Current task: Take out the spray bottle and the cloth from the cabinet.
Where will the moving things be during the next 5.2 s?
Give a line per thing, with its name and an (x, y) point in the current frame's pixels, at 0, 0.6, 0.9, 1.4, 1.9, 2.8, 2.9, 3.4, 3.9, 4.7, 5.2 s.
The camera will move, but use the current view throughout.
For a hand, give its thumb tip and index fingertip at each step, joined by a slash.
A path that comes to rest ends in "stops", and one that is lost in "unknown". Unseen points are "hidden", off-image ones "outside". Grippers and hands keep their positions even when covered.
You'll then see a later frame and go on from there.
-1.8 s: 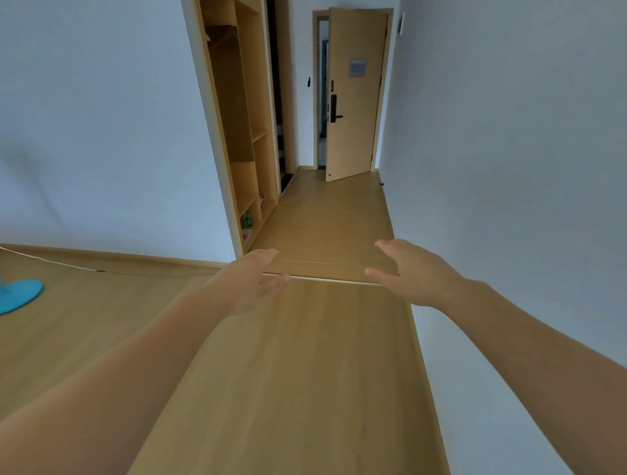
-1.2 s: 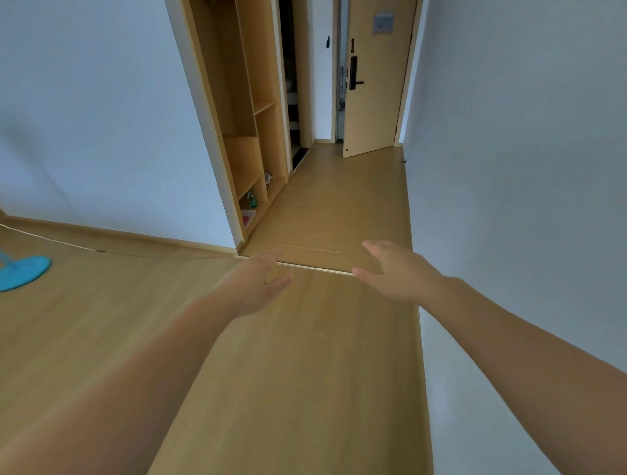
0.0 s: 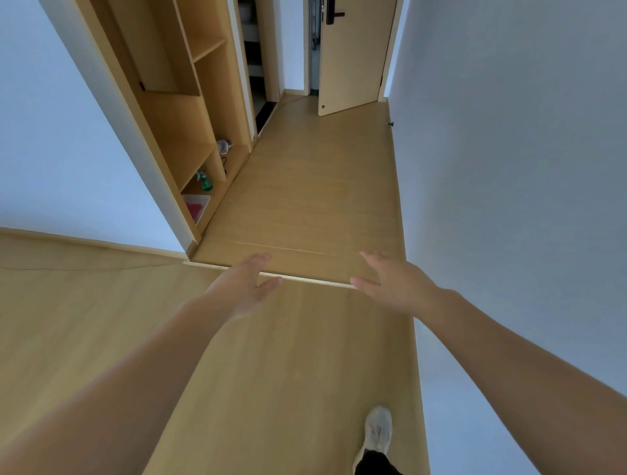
left hand: (278, 276)/(269, 250) (300, 191)/(284, 180) (292, 162)/(278, 154) (273, 127)/(263, 123) (272, 108)/(259, 105) (230, 89)/(219, 89) (222, 87)/(210, 86) (203, 92)/(189, 92) (196, 95)/(182, 97) (205, 154)/(195, 156) (212, 185)/(201, 186)
right hand: (352, 277)/(361, 247) (354, 170)/(352, 155) (335, 146)/(333, 134) (310, 113)/(311, 105) (299, 93)/(294, 86) (252, 73)/(245, 70) (244, 71)/(238, 68) (220, 75)/(210, 72) (204, 84)/(192, 84) (208, 147)/(199, 147) (218, 178)/(209, 176)

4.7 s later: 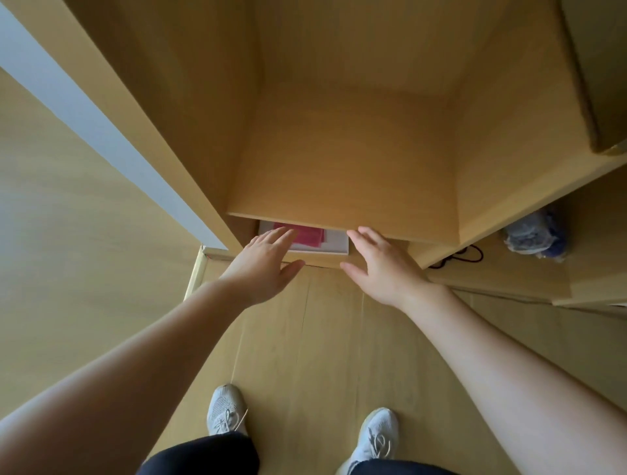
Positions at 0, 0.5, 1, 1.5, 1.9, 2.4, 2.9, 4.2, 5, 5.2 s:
green spray bottle: (378, 240) (378, 240) (378, 240) (378, 240) (378, 242) (346, 266) (302, 280) (259, 276) (246, 278) (248, 277)
left hand: (302, 259)/(294, 228) (308, 272)/(305, 247) (323, 262)/(322, 239) (322, 265)/(323, 242) (323, 269)/(326, 247) (319, 273)/(320, 246) (308, 279)/(308, 272) (263, 264)/(264, 261) (249, 270)/(252, 264) (252, 270)/(255, 263)
right hand: (341, 260)/(348, 226) (342, 278)/(349, 255) (361, 264)/(371, 245) (378, 240)/(392, 218) (385, 237)/(390, 225) (354, 261)/(352, 251) (308, 274)/(303, 265) (301, 245)/(305, 228) (298, 237)/(293, 233) (304, 236)/(298, 227)

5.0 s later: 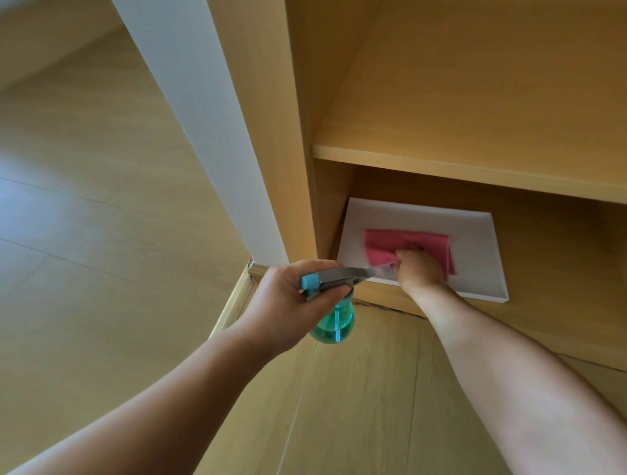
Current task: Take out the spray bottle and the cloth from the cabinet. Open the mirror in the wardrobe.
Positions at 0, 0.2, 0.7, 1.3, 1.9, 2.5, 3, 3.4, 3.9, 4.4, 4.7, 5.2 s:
green spray bottle: (333, 308) (339, 307) (372, 321) (559, 356) hidden hidden hidden hidden hidden hidden hidden hidden
pink cloth: (408, 250) (409, 249) (405, 265) outside hidden hidden hidden hidden hidden hidden hidden hidden
left hand: (344, 289)/(351, 275) (351, 289)/(359, 274) (389, 301)/(404, 282) (567, 302)/(590, 256) unknown
right hand: (405, 262)/(394, 256) (419, 260)/(405, 247) (430, 254)/(414, 241) outside/(613, 213) unknown

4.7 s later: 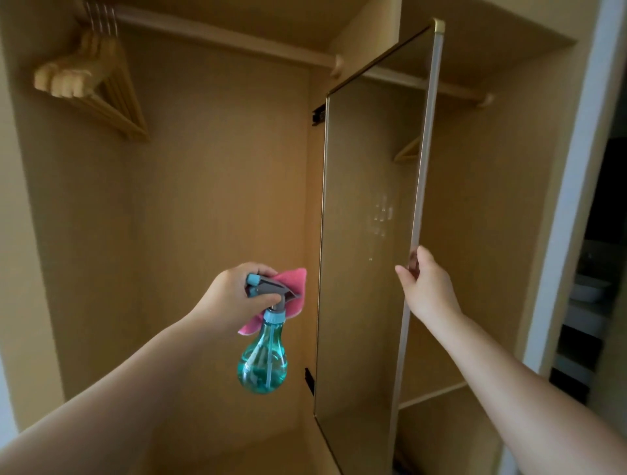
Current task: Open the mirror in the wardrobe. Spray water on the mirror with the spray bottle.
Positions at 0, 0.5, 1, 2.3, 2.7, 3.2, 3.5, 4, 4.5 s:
green spray bottle: (267, 344) (274, 338) (290, 338) (359, 349) (372, 349) (379, 367) (366, 363) (377, 338) (363, 354)
pink cloth: (283, 295) (290, 291) (305, 291) (360, 294) (373, 295) (363, 304) (322, 330) (283, 305) (309, 309)
framed rectangular mirror: (367, 264) (376, 266) (377, 264) (357, 265) (382, 265) stops
left hand: (276, 298)/(279, 279) (283, 294)/(285, 275) (297, 295)/(301, 275) (352, 301)/(355, 278) (363, 299)/(366, 275) (369, 308)/(365, 282) (343, 317)/(328, 273) (285, 280)/(303, 257) (329, 288)/(329, 261)
right hand: (399, 267)/(409, 251) (414, 282)/(421, 263) (444, 275)/(450, 260) (445, 257)/(441, 251) (414, 280)/(410, 271) (353, 339)/(358, 292) (333, 325)/(339, 282) (343, 293)/(379, 243) (336, 308)/(334, 287)

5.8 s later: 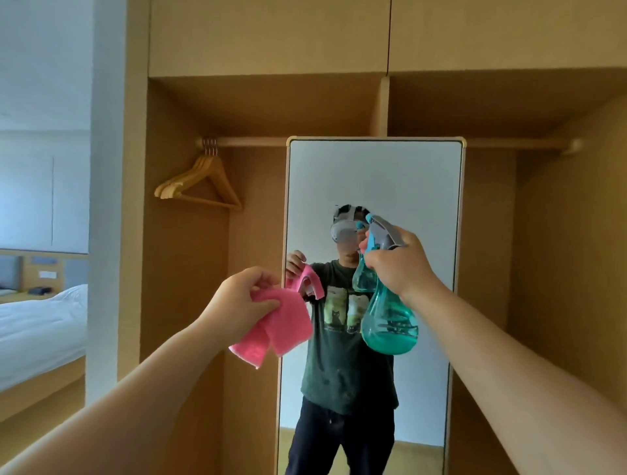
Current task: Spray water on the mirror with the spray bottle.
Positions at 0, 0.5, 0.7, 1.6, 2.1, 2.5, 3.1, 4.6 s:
green spray bottle: (389, 299) (399, 305) (397, 313) (475, 344) (466, 406) (475, 450) (451, 413) (363, 432)
pink cloth: (277, 325) (251, 337) (249, 333) (278, 357) (273, 409) (268, 437) (263, 420) (223, 422)
left hand: (276, 299)/(279, 283) (249, 306)/(258, 294) (239, 299)/(258, 298) (283, 345)/(287, 326) (267, 396)/(272, 390) (262, 423)/(267, 412) (257, 404)/(262, 397) (219, 408)/(226, 398)
right hand: (371, 257)/(368, 251) (381, 261)/(372, 252) (381, 270)/(371, 257) (450, 283)/(452, 264) (441, 345)/(440, 330) (454, 382)/(453, 377) (429, 355)/(427, 338) (348, 386)/(340, 372)

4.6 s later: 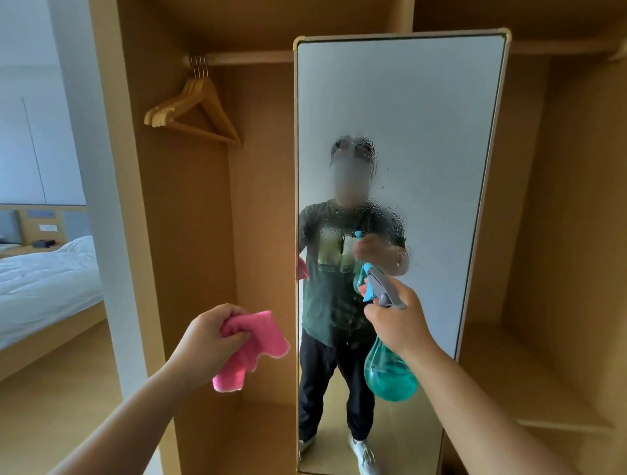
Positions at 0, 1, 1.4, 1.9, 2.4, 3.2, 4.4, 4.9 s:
green spray bottle: (389, 348) (392, 419) (424, 427) (452, 438) (491, 456) outside outside outside
pink cloth: (250, 345) (262, 377) (281, 378) (299, 379) (315, 387) (320, 421) (274, 455) (259, 460)
left hand: (244, 332)/(251, 323) (258, 363)/(265, 355) (277, 365)/(283, 356) (294, 364)/(301, 357) (310, 372)/(319, 367) (315, 405)/(324, 399) (269, 441)/(278, 432) (252, 445)/(262, 437)
right hand: (371, 308)/(364, 295) (369, 367)/(368, 363) (398, 370)/(399, 346) (424, 373)/(427, 362) (467, 394)/(467, 377) (454, 459)/(450, 422) (402, 471)/(396, 453) (366, 459)/(361, 430)

